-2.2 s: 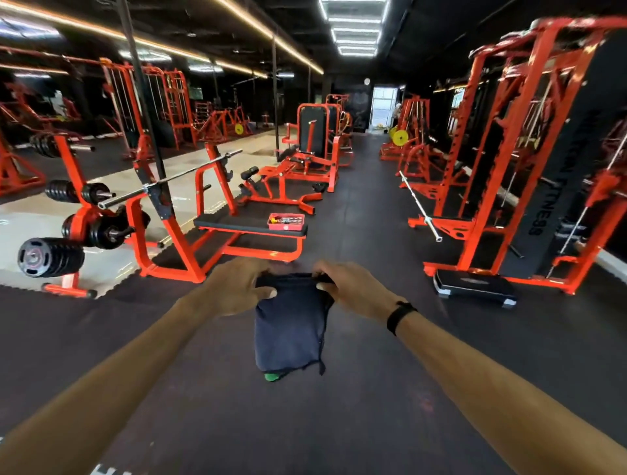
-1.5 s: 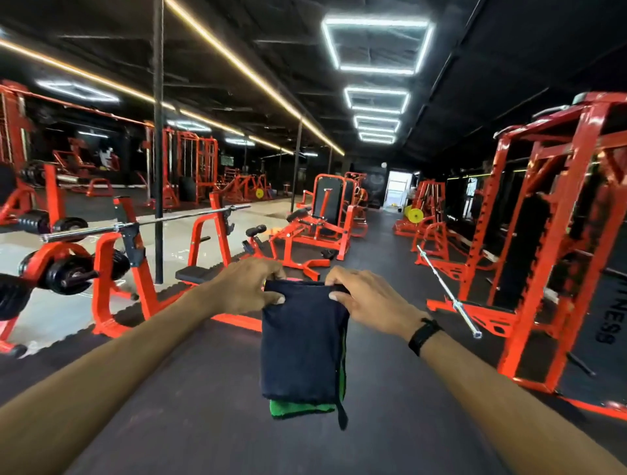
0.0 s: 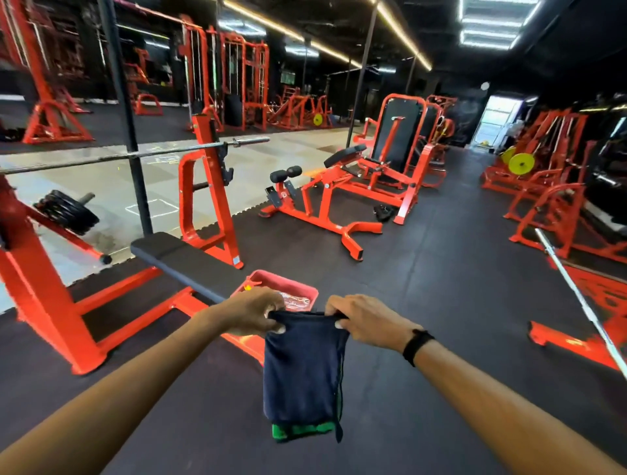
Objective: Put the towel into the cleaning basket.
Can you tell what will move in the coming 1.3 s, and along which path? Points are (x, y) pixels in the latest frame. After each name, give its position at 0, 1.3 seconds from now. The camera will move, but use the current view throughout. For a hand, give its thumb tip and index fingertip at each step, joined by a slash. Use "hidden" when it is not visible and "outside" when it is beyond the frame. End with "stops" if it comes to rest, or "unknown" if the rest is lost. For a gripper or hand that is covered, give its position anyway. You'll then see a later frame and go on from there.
dark navy and green towel: (304, 374) (293, 266)
left hand: (280, 327)/(272, 316) (281, 267)/(276, 266)
right hand: (340, 320)/(331, 313) (298, 251)/(292, 253)

